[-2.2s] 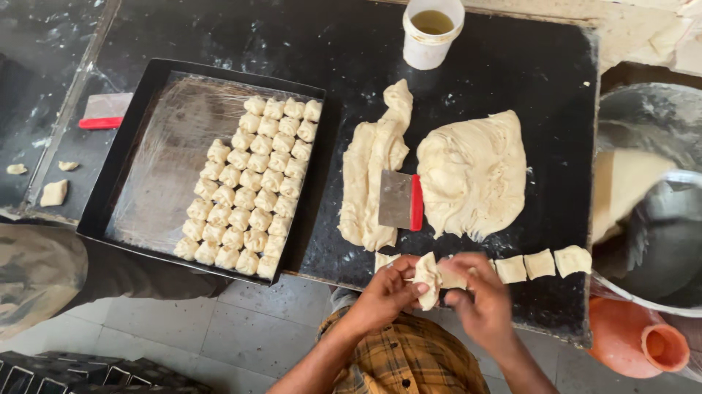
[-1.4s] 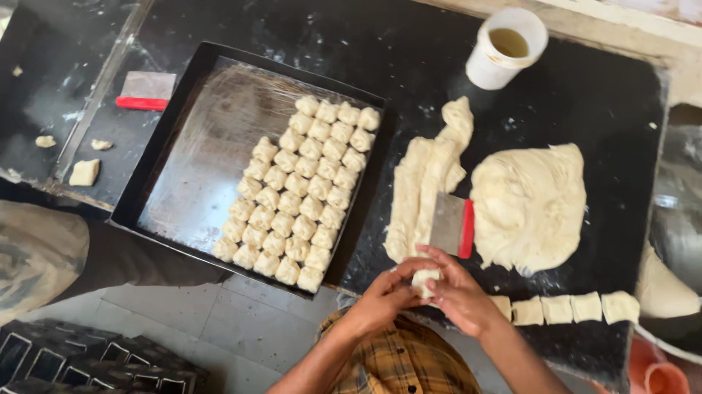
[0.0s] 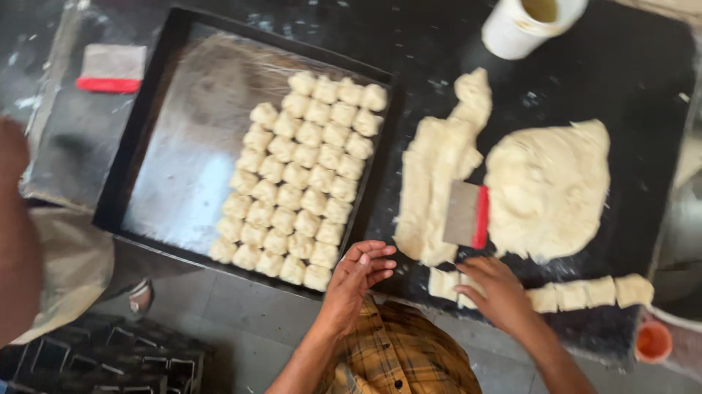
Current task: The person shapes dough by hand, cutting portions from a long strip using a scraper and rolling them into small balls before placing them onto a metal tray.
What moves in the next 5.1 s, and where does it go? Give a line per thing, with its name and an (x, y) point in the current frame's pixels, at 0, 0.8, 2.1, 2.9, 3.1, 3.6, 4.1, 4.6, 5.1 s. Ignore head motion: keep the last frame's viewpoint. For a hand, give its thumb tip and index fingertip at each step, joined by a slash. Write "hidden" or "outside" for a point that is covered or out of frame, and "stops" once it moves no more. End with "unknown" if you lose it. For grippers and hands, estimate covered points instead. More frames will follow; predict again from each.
small dough piece: (443, 283) (450, 296) (480, 287) (501, 307) (503, 323) (508, 328) (508, 315) (481, 301) (438, 265)
left hand: (365, 254)/(381, 247) (457, 305)/(456, 292) (474, 290)/(486, 275) (502, 307)/(512, 297) (503, 334)/(516, 315) (512, 333)/(514, 308) (504, 306)/(511, 299) (489, 308)/(500, 297) (425, 256)/(440, 248)
right hand: (455, 288)/(458, 269) (522, 253)/(528, 244) (487, 301)/(494, 287) (505, 331)/(515, 320) (518, 324)/(501, 294) (516, 322)/(514, 309) (519, 342)/(521, 336) (490, 311)/(495, 261) (457, 277)/(442, 232)

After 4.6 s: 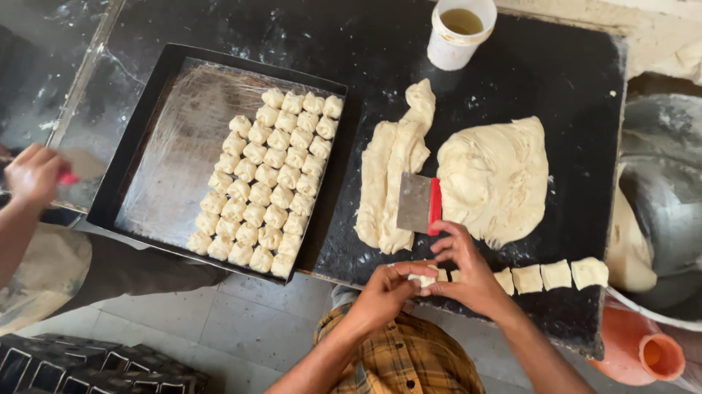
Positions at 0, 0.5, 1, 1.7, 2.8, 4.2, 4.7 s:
small dough piece: (421, 280) (382, 248) (299, 125) (252, 101) stops
small dough piece: (428, 271) (428, 271) (428, 271) (428, 271) (428, 271) (412, 260) (422, 267)
left hand: (423, 282)/(434, 272) (365, 236)/(384, 232) (251, 223)/(277, 210) (263, 232)/(278, 224) (428, 273)/(431, 267) (410, 264)/(419, 237) (417, 264)/(433, 258)
right hand: (429, 289)/(432, 242) (392, 254)/(387, 219) (302, 128)/(295, 114) (338, 112)/(333, 95) (486, 235)/(490, 226) (421, 255)/(418, 241) (415, 282)/(422, 268)

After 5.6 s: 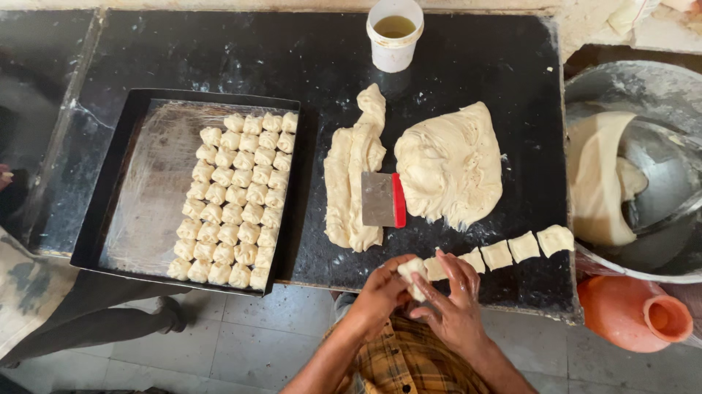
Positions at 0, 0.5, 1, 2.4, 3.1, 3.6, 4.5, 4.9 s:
small dough piece: (414, 276) (409, 251) (397, 245) (222, 126) stops
small dough piece: (437, 268) (437, 268) (437, 268) (437, 268) (437, 268) (441, 288) (375, 229) (375, 239)
left hand: (411, 279)/(419, 261) (414, 259)/(410, 243) (389, 239)/(396, 229) (241, 262)/(243, 248) (318, 247)/(331, 239) (427, 277)/(433, 271) (376, 228)/(376, 213) (377, 242)/(377, 219)
right hand: (411, 310)/(414, 278) (417, 272)/(421, 262) (440, 247)/(444, 221) (220, 127)/(218, 115) (465, 256)/(464, 250) (443, 291)/(448, 269) (428, 223)/(430, 216) (420, 318)/(412, 310)

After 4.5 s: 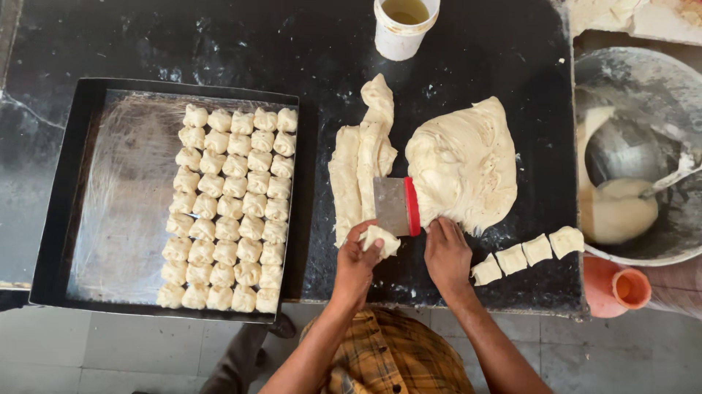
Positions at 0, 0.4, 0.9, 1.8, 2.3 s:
small dough piece: (380, 241) (382, 254) (418, 282) (439, 308) (421, 304)
left hand: (382, 241)/(379, 223) (385, 258)/(383, 232) (416, 283)/(422, 256) (439, 324)/(451, 297) (420, 308)/(422, 285)
right hand: (432, 231)/(434, 224) (430, 333)/(422, 326) (432, 300)/(430, 289) (456, 314)/(430, 275) (427, 297)/(423, 289)

